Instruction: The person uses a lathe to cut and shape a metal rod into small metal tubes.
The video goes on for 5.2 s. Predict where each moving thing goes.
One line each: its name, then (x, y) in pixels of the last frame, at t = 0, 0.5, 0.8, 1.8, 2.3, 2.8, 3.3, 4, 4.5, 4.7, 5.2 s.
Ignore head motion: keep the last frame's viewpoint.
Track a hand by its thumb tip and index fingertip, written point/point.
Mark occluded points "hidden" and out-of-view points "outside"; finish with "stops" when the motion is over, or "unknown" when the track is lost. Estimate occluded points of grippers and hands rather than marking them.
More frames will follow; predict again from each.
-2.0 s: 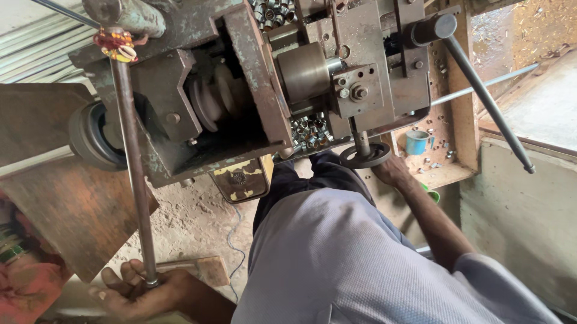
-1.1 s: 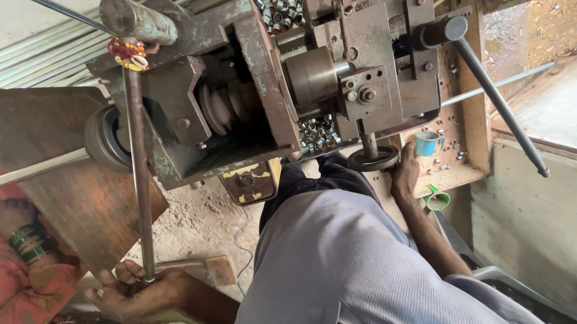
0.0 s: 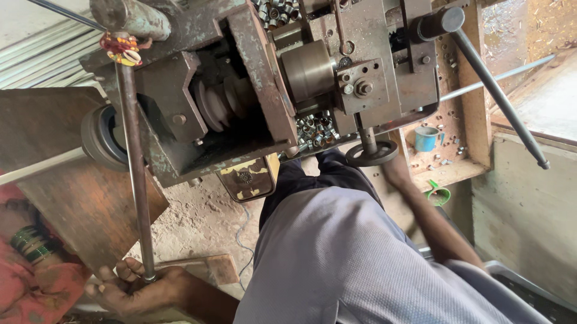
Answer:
left hand: (106, 283)/(89, 275) (130, 286)/(111, 282) (98, 292)/(89, 281) (104, 287)/(91, 277) (105, 286)/(91, 278) (114, 295)/(106, 276) (92, 294)/(94, 274) (103, 292)/(93, 277) (105, 294)/(92, 278) (105, 294)/(92, 276) (107, 294)/(97, 273)
right hand: (375, 157)/(372, 154) (374, 154)/(371, 155) (378, 167)/(370, 172) (415, 139)/(400, 157) (351, 163)/(354, 162) (367, 159)/(358, 156) (379, 158)/(377, 158) (415, 137)/(397, 158) (414, 135)/(395, 154) (374, 155)/(368, 168) (357, 168)/(359, 174)

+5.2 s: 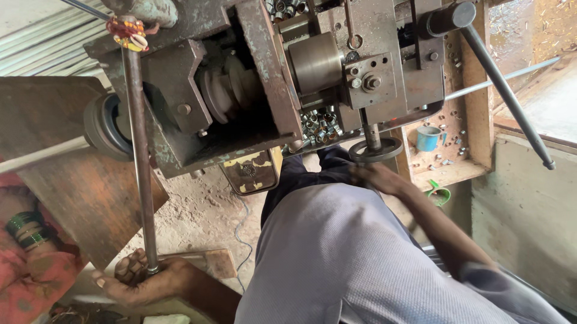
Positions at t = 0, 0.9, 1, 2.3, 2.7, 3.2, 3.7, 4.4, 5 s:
left hand: (106, 286)/(97, 265) (96, 287)/(100, 267) (98, 287)/(98, 267) (100, 288)/(95, 265) (142, 264)/(115, 274) (99, 284)/(96, 264) (101, 283)/(99, 265) (105, 283)/(97, 265) (109, 289)/(101, 267)
right hand: (360, 167)/(361, 173) (377, 158)/(370, 170) (403, 146)/(385, 154) (379, 155)/(375, 154) (368, 158)/(362, 156) (386, 158)/(377, 156) (415, 139)/(391, 147) (421, 135)/(393, 149) (384, 168)/(378, 169)

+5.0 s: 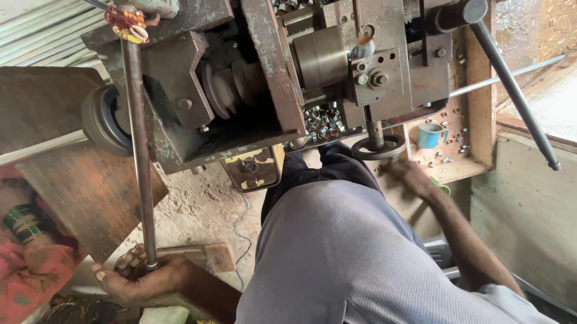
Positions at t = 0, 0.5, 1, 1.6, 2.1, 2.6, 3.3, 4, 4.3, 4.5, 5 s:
left hand: (108, 283)/(100, 261) (96, 277)/(99, 257) (103, 276)/(99, 256) (103, 274)/(97, 255) (104, 274)/(95, 254) (125, 271)/(105, 266) (99, 274)/(93, 254) (100, 274)/(94, 254) (103, 275)/(94, 255) (100, 273)/(97, 252) (105, 274)/(95, 252)
right hand: (386, 165)/(379, 166) (360, 162)/(359, 159) (376, 158)/(371, 166) (424, 133)/(400, 152) (387, 150)/(381, 163) (366, 165)/(364, 172) (384, 153)/(378, 151) (423, 133)/(400, 155) (424, 131)/(402, 151) (391, 147)/(379, 161) (374, 176)/(363, 174)

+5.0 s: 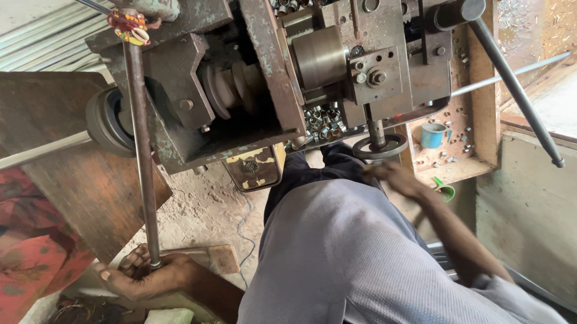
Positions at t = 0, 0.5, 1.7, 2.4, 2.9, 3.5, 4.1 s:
left hand: (111, 276)/(101, 255) (110, 279)/(104, 258) (110, 274)/(101, 257) (110, 275)/(100, 256) (146, 264)/(124, 274) (110, 280)/(100, 259) (113, 279)/(104, 260)
right hand: (377, 175)/(367, 173) (364, 165)/(361, 166) (426, 129)/(407, 150) (355, 153)/(359, 151) (376, 152)/(368, 149) (378, 151)/(372, 150) (427, 129)/(405, 151)

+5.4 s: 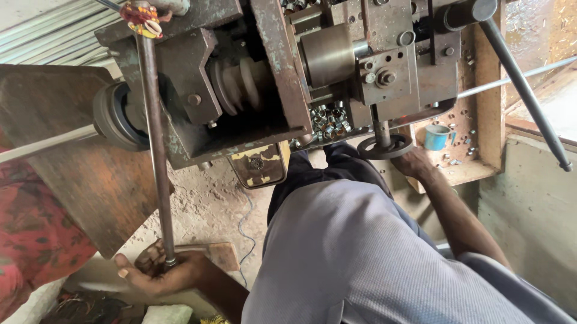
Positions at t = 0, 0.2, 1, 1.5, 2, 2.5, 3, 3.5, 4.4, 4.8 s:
left hand: (138, 268)/(125, 261) (133, 261)/(112, 264) (112, 267)/(109, 250) (117, 267)/(109, 249) (117, 267)/(111, 248) (156, 248)/(130, 267) (139, 258)/(119, 263) (122, 272)/(112, 256) (122, 267)/(115, 251) (137, 265)/(116, 262)
right hand: (384, 152)/(378, 146) (379, 153)/(375, 148) (430, 131)/(402, 140) (433, 129)/(410, 151) (374, 150)/(373, 149) (388, 152)/(377, 146) (391, 151)/(387, 143) (428, 133)/(401, 140) (366, 152)/(365, 154) (372, 164)/(372, 169)

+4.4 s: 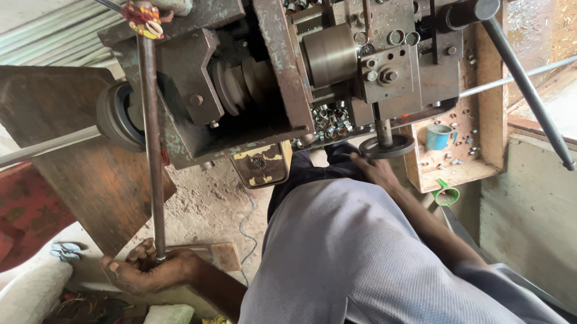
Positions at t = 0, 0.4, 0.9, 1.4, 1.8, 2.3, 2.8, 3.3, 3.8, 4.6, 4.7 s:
left hand: (120, 267)/(113, 250) (135, 265)/(115, 262) (133, 265)/(112, 267) (120, 272)/(110, 255) (114, 270)/(108, 253) (115, 270)/(126, 260) (113, 265)/(104, 246) (124, 256)/(108, 256) (121, 263)/(109, 255) (110, 268)/(102, 251) (112, 269)/(105, 252)
right hand: (365, 153)/(364, 155) (371, 165)/(371, 170) (372, 166)/(369, 169) (400, 145)/(386, 157) (432, 130)/(406, 150) (425, 134)/(402, 150) (394, 164)/(388, 168) (367, 155)/(364, 152) (381, 157)/(372, 165) (427, 131)/(407, 148) (428, 131)/(407, 147)

